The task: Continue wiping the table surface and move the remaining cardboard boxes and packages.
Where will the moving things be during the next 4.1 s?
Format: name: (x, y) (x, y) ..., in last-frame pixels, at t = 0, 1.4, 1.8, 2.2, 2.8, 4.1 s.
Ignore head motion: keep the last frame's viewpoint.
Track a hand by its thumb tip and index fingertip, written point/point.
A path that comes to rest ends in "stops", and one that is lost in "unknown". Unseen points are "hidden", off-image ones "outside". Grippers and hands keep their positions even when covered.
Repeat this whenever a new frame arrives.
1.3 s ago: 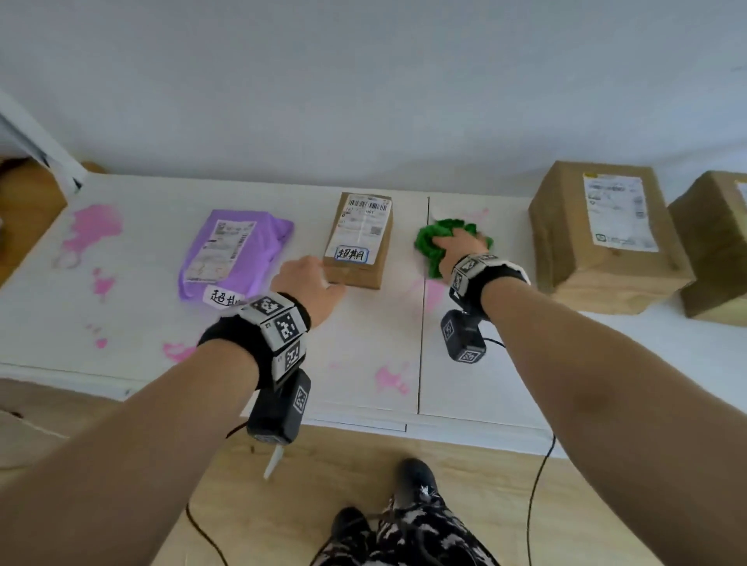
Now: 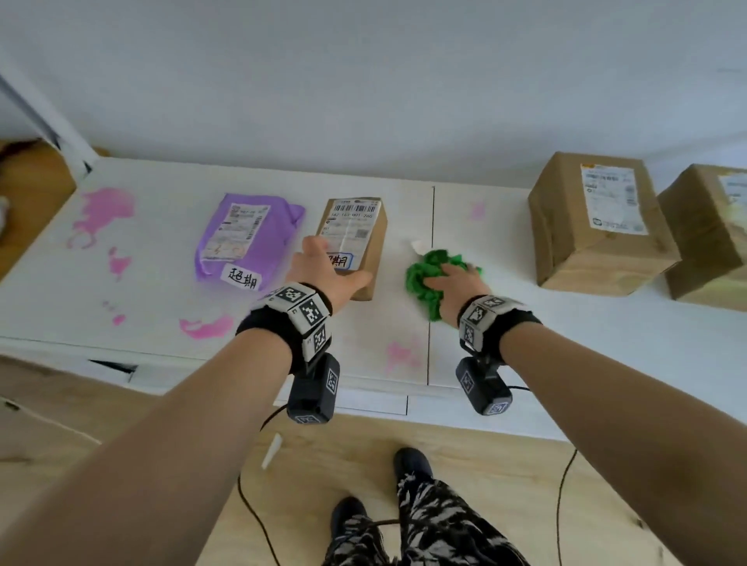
green rag: (437, 280) (372, 373) (436, 333) (472, 285) (480, 222) (392, 252)
small flat cardboard box: (351, 245) (323, 296) (341, 289) (363, 262) (372, 236) (358, 231)
left hand: (368, 272)/(325, 242) (342, 331)/(298, 294) (358, 324)/(313, 287) (383, 292)/(333, 260) (390, 262)/(341, 238) (379, 254)/(327, 236)
right hand: (445, 301)/(421, 277) (388, 402)/(359, 368) (428, 366)/(416, 338) (478, 307)/(460, 279) (482, 241)/(475, 228) (414, 244)/(382, 243)

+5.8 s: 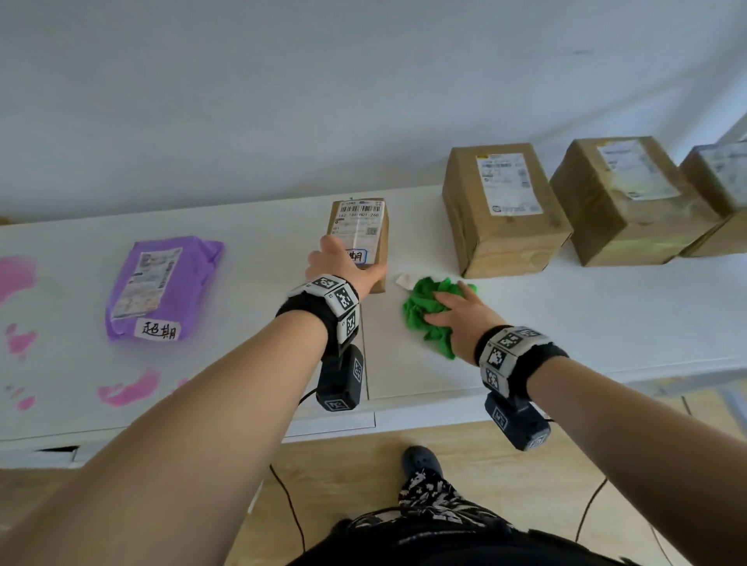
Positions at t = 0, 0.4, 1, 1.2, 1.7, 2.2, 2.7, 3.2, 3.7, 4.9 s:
green rag: (434, 310) (430, 310) (309, 346) (301, 316) (289, 302) (240, 308) (217, 273) (234, 229) (208, 270) (291, 344)
small flat cardboard box: (358, 240) (379, 236) stops
purple mailer package: (160, 288) (160, 288) (160, 288) (160, 288) (160, 288) (159, 288) (135, 272) (57, 253) (64, 258) (260, 249)
left hand: (384, 265)/(335, 245) (410, 264)/(366, 243) (239, 339)/(213, 314) (178, 384)/(148, 359) (144, 351)/(122, 340) (147, 318)/(117, 327) (99, 296)/(102, 292) (26, 287)/(31, 273) (28, 296)/(35, 278) (234, 284)/(240, 266)
right hand: (456, 330)/(418, 311) (456, 333)/(417, 315) (341, 358)/(299, 346) (309, 350)/(285, 322) (307, 326)/(278, 304) (266, 314)/(232, 307) (222, 295)/(209, 281) (238, 256)/(232, 232) (218, 278)/(210, 266) (315, 359)/(283, 345)

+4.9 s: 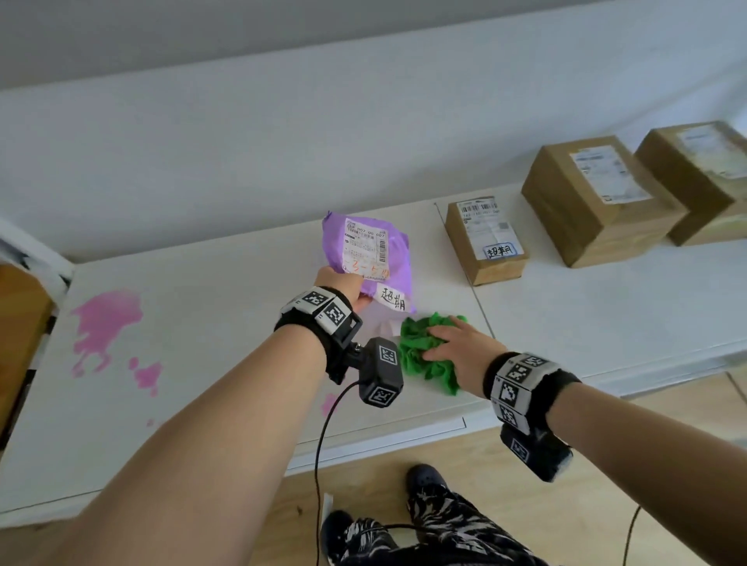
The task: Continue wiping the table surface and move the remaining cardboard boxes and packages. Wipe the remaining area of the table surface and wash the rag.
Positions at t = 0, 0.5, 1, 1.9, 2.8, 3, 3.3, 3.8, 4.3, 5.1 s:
green rag: (427, 348) (418, 340) (366, 370) (268, 374) (117, 446) (165, 396) (123, 357) (122, 362) (52, 437) (47, 374)
left hand: (368, 294)/(362, 276) (340, 296)/(314, 293) (256, 367)/(255, 351) (132, 514)/(112, 472) (69, 521)/(90, 481) (61, 529)/(84, 484) (59, 536)/(81, 480) (25, 523)/(32, 495) (5, 519)/(9, 506) outside
right hand: (459, 359)/(416, 349) (439, 362)/(406, 349) (391, 390)/(353, 371) (271, 410)/(263, 391) (142, 466)/(116, 460) (187, 413)/(160, 401) (132, 379)/(135, 370) (143, 370)/(116, 367) (87, 422)/(47, 441) (64, 372)/(42, 377)

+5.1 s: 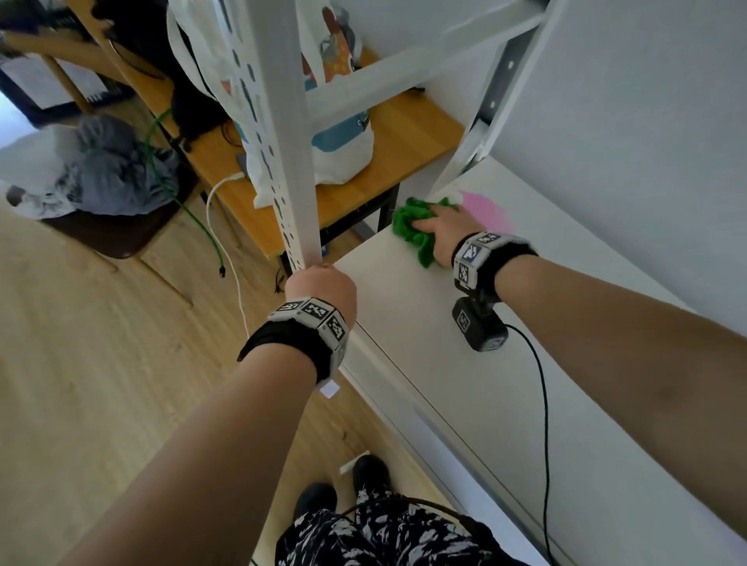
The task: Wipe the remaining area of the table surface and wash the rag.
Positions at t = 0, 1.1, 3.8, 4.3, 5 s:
green rag: (420, 225) (470, 220) (430, 234) (417, 236) (398, 282)
left hand: (329, 289)/(324, 278) (390, 268)/(382, 260) (391, 256)/(385, 252) (372, 280)/(371, 265) (325, 313)/(352, 279)
right hand: (433, 239)/(411, 221) (487, 238)/(464, 213) (455, 246)/(421, 229) (426, 261)/(406, 236) (397, 314)/(386, 284)

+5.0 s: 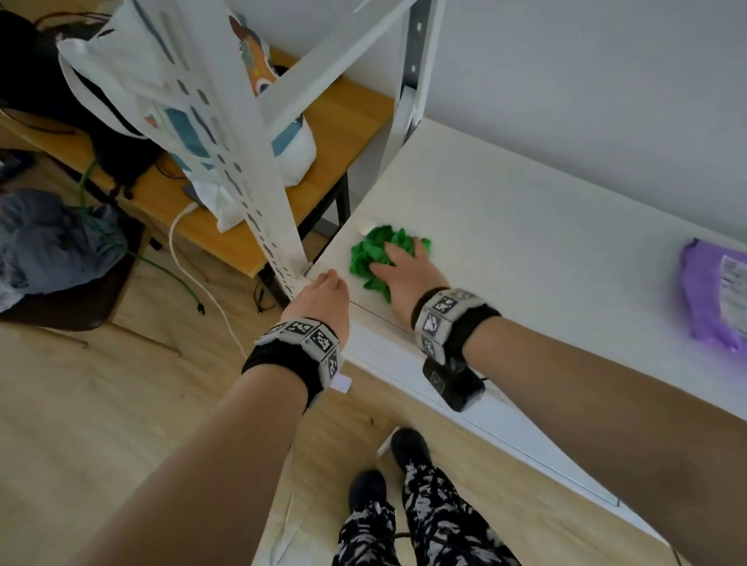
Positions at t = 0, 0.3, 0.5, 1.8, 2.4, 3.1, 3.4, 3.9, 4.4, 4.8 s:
green rag: (383, 257) (436, 282) (390, 264) (533, 291) (591, 249) (523, 289) (530, 397) (483, 357) outside outside
left hand: (327, 306)/(340, 268) (310, 321)/(324, 286) (307, 330)/(318, 295) (412, 336)/(427, 316) (420, 317)/(424, 317) (415, 340)/(420, 335) (427, 347)/(426, 339) (431, 366)/(433, 342) (631, 460)/(627, 441) outside
right hand: (393, 286)/(372, 263) (451, 308)/(421, 279) (392, 296)/(373, 271) (531, 321)/(516, 293) (585, 265)/(586, 244) (515, 314)/(502, 285) (552, 440)/(514, 393) (492, 399)/(463, 358) outside outside

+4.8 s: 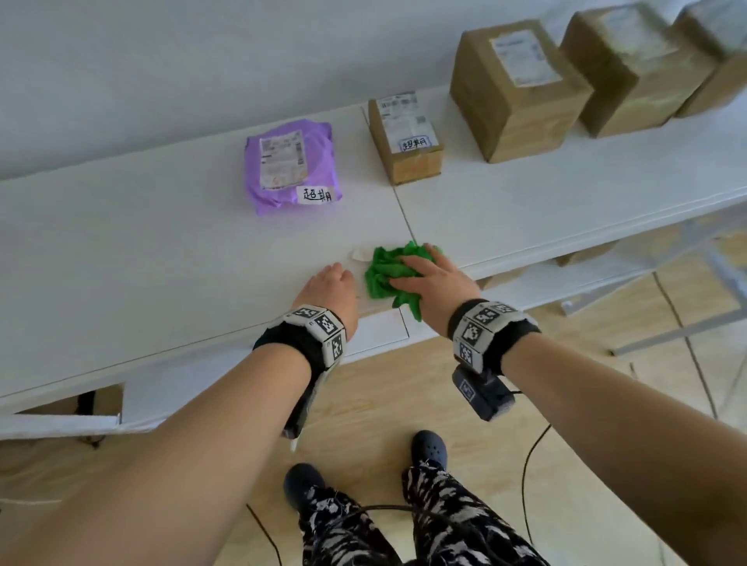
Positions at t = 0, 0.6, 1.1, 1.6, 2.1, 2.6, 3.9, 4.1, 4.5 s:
green rag: (397, 274) (465, 233) (505, 194) (596, 208) (588, 220) (681, 188) (702, 161) (698, 181) outside
left hand: (344, 297)/(346, 271) (418, 257)/(419, 243) (413, 249)/(410, 244) (418, 245)/(414, 239) (471, 241)/(455, 233) (628, 216)/(605, 204) (658, 218)/(617, 175) (660, 219)/(619, 175) (659, 217)/(621, 170)
right hand: (416, 292)/(387, 274) (481, 254)/(450, 237) (506, 222)/(484, 202) (590, 236)/(573, 214) (592, 249)/(569, 217) (693, 210)/(662, 188) (702, 191)/(679, 166) (712, 205)/(684, 180) outside/(739, 158)

